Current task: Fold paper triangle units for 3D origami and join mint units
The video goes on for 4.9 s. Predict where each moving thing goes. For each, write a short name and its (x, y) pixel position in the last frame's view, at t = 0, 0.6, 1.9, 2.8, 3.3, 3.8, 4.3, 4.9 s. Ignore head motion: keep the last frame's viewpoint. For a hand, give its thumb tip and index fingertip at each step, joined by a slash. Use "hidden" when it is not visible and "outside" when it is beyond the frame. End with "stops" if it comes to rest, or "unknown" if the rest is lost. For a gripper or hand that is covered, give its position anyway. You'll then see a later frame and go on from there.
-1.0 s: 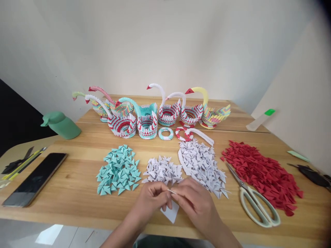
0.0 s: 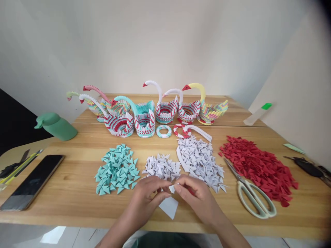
small folded white paper piece: (172, 189) (173, 192) (175, 190) (177, 194) stops
left hand: (172, 193)/(174, 191) (170, 191)/(167, 201) (174, 192)/(170, 203) (174, 197)/(173, 201) (174, 193)/(170, 193) (170, 193)/(176, 192) (171, 194)/(174, 191) (172, 194)/(174, 200)
right hand: (175, 184)/(179, 196) (178, 191)/(174, 199) (180, 191)/(180, 202) (181, 192)/(178, 197) (181, 193)/(176, 191) (179, 190)/(175, 189) stops

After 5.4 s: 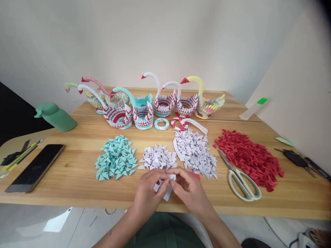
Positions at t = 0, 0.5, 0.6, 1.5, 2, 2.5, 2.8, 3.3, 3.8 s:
left hand: (166, 179)/(169, 184) (167, 180)/(169, 184) (167, 180)/(171, 181) (169, 181)/(174, 169) (169, 180)/(175, 169) (171, 180)/(178, 171) (168, 177)/(174, 167) (170, 177)/(175, 171) (167, 175)/(167, 183)
right hand: (171, 179)/(166, 173) (173, 177)/(168, 175) (175, 177)/(169, 176) (175, 181)/(170, 177) (177, 179)/(174, 178) (177, 177)/(175, 176) (175, 174)/(173, 175) (174, 173)/(172, 167) (171, 178)/(167, 175)

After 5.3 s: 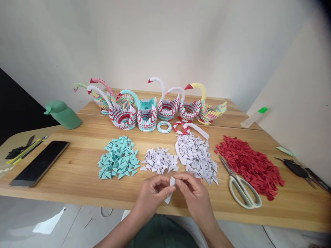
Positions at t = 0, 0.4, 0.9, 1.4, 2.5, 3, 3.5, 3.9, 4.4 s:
small folded white paper piece: (172, 182) (174, 184) (173, 185) (173, 186) (172, 184) (171, 182) (170, 184) (171, 183) (174, 189)
left hand: (174, 186)/(171, 185) (174, 185)/(174, 194) (171, 185)/(171, 192) (172, 184)/(170, 191) (174, 187)/(172, 190) (173, 184)/(172, 188) (172, 182)/(169, 185) (172, 186)/(173, 182) (173, 190)/(175, 192)
right hand: (177, 178)/(173, 180) (178, 183)/(175, 183) (177, 182)/(173, 184) (178, 185)/(173, 187) (176, 181)/(173, 182) (174, 180)/(172, 183) (175, 183)/(170, 185) (177, 184)/(172, 179) (178, 189)/(175, 193)

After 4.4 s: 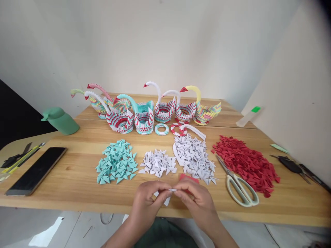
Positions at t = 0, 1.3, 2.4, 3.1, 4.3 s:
small folded white paper piece: (172, 190) (176, 178) (167, 163) (165, 163) (164, 165)
white-handled scissors: (236, 182) (236, 182) hidden (192, 193) (188, 193)
left hand: (171, 191)/(173, 193) (176, 179)/(174, 179) (165, 160)/(165, 161) (162, 159)/(164, 159) (164, 161)/(166, 162)
right hand: (175, 189)/(174, 194) (183, 182)/(178, 184) unknown

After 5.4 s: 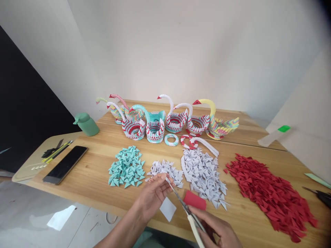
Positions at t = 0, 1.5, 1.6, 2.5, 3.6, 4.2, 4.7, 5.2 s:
small folded white paper piece: (168, 180) (168, 183) (168, 183) (165, 200) (172, 204) (176, 217) (175, 215) (172, 211)
white-handled scissors: (192, 218) (188, 215) (189, 217) (254, 212) (262, 219) stops
left hand: (166, 176)/(168, 177) (169, 179)/(171, 181) (168, 178)/(169, 181) (161, 193)/(164, 195) (168, 203)/(169, 210) (171, 216)/(173, 223) (171, 214)/(172, 223) (170, 210)/(170, 216)
right hand: (197, 224)/(187, 209) (195, 222)/(186, 205) (195, 223)/(184, 206) (254, 209)/(249, 200) (179, 212)/(176, 206) (179, 218)/(176, 224) (178, 217)/(174, 221) (176, 212)/(173, 220)

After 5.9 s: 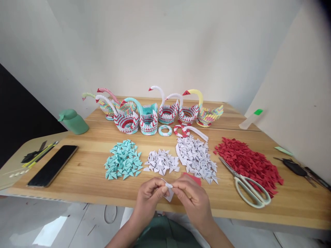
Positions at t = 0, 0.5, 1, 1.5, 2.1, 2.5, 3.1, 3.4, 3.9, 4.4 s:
small folded white paper piece: (169, 185) (169, 186) (167, 184) (167, 188) (167, 189) (167, 189) (166, 190) (167, 192) hidden hidden
left hand: (167, 187)/(167, 193) (166, 186)/(167, 194) (165, 184)/(163, 195) (165, 184)/(164, 195) (164, 188)/(164, 195) (154, 181)/(154, 188) (167, 189)/(168, 195) (165, 194)/(167, 201) (153, 165)/(160, 163) (169, 168)/(174, 166)
right hand: (174, 186)/(170, 190) (173, 187)/(170, 192) (173, 184)/(170, 176) (171, 187)/(167, 191) (172, 191)/(168, 192) (172, 185)/(171, 189) (171, 188)/(169, 193) (174, 193)/(169, 200) (187, 181)/(181, 175) (196, 187)/(190, 181)

